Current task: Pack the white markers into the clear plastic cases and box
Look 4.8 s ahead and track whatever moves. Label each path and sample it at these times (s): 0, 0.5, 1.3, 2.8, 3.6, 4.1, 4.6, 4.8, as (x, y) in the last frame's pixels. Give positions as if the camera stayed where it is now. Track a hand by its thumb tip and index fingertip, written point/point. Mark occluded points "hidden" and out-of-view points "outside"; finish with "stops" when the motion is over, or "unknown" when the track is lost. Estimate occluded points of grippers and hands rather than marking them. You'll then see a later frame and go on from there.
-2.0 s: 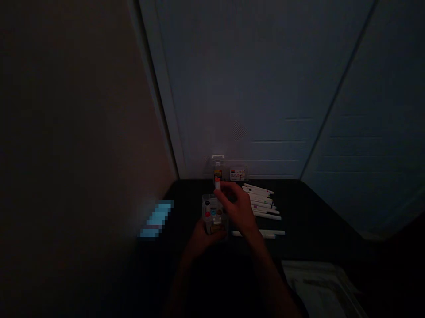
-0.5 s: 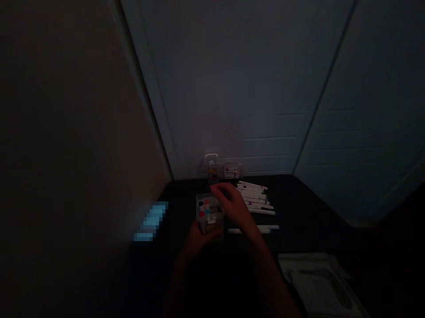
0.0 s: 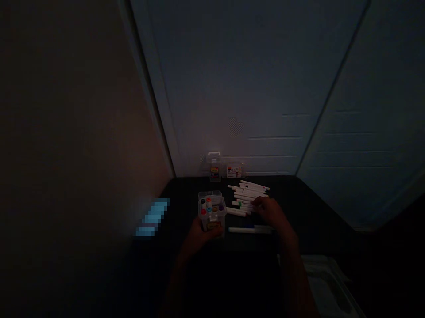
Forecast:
white marker with teal ends: (252, 209) (253, 213) (259, 189) (246, 174) (233, 184) (218, 190) stops

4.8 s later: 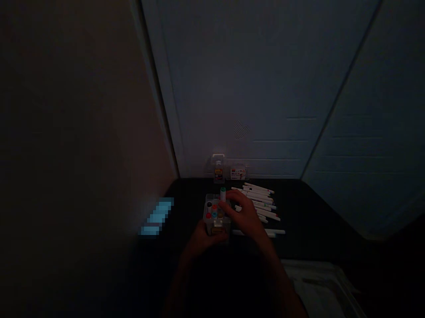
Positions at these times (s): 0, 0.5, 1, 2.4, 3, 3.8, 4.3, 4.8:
white marker with orange ends: (215, 208) (212, 210) (209, 210) (206, 209) stops
white marker with teal ends: (223, 197) (222, 206) (219, 205) (218, 201) stops
white marker with green label: (248, 213) (248, 213) (248, 213) (248, 213) (248, 213) (245, 213) (240, 212) (236, 208)
left hand: (226, 235)/(221, 219) (227, 236)/(220, 220) (227, 235)/(221, 220) (225, 230)/(217, 218) (223, 227)/(213, 216) stops
right hand: (220, 202)/(219, 201) (225, 197)/(221, 199) (240, 192)/(236, 194) (261, 208)/(256, 208) (256, 211)/(253, 212) (248, 222)/(246, 219) (241, 222)/(242, 220) (239, 208)/(244, 219)

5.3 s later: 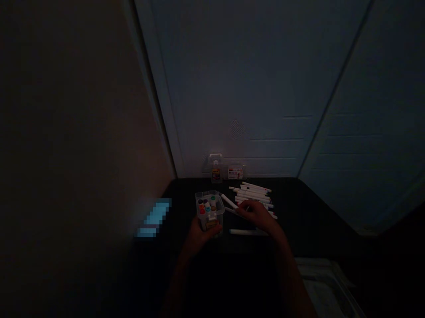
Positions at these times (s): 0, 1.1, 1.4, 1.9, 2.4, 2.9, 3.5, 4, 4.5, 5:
white marker with green label: (231, 203) (248, 214) stops
white marker with purple label: (256, 211) (256, 211) (257, 211) (257, 208) (254, 198) (259, 192) (258, 186) (259, 187) (262, 204) (253, 213)
right hand: (237, 209)/(239, 212) (269, 209)/(266, 208) (272, 221)/(268, 213) (268, 206)/(265, 206) (262, 191)/(263, 186) (273, 190)/(274, 185) (273, 186)/(274, 183) (276, 188)/(277, 190) (273, 200)/(275, 202) (264, 214)/(263, 215)

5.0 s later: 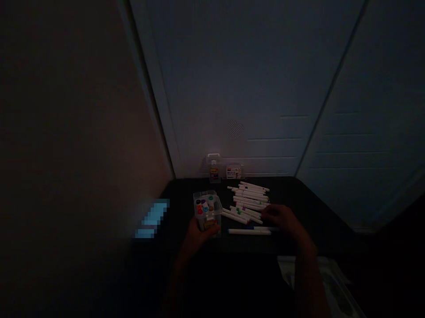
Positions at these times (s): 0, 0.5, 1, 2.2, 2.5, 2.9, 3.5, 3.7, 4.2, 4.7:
white marker with pink ends: (253, 208) (255, 208) (264, 174) (281, 181) (265, 181) (228, 184) (210, 192) (210, 195) hidden hidden
right hand: (263, 214)/(262, 214) (266, 212)/(265, 210) (271, 190)/(269, 188) (267, 186)/(265, 186) (250, 187)/(251, 179) (221, 193)/(221, 193) (212, 198)/(209, 193) (213, 202)/(209, 196) (206, 204)/(201, 199) (215, 201)/(205, 196)

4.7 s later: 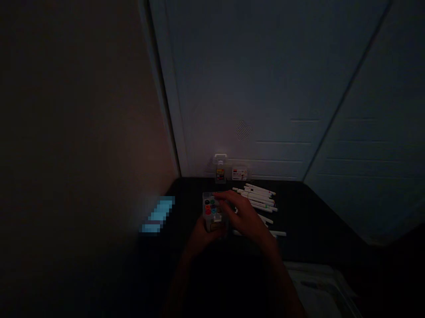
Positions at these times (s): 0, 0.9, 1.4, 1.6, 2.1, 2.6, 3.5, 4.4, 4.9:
white marker with dark blue ends: hidden hidden hidden hidden hidden hidden (257, 207) (254, 188) (254, 185)
right hand: (221, 202)/(212, 197) (212, 202)/(216, 205) (214, 202)/(216, 206) (217, 203)/(216, 209) (212, 202)/(215, 211) (223, 193)/(223, 194) (268, 215)/(266, 211) (274, 187)/(269, 191) unknown

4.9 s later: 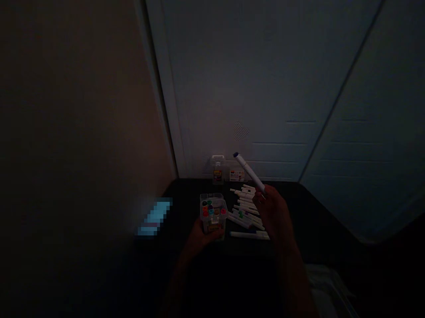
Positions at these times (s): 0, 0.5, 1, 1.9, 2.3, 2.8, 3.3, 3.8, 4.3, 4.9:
white marker with dark blue ends: (251, 186) (250, 182) (239, 185) (221, 189) (217, 197) (213, 208) stops

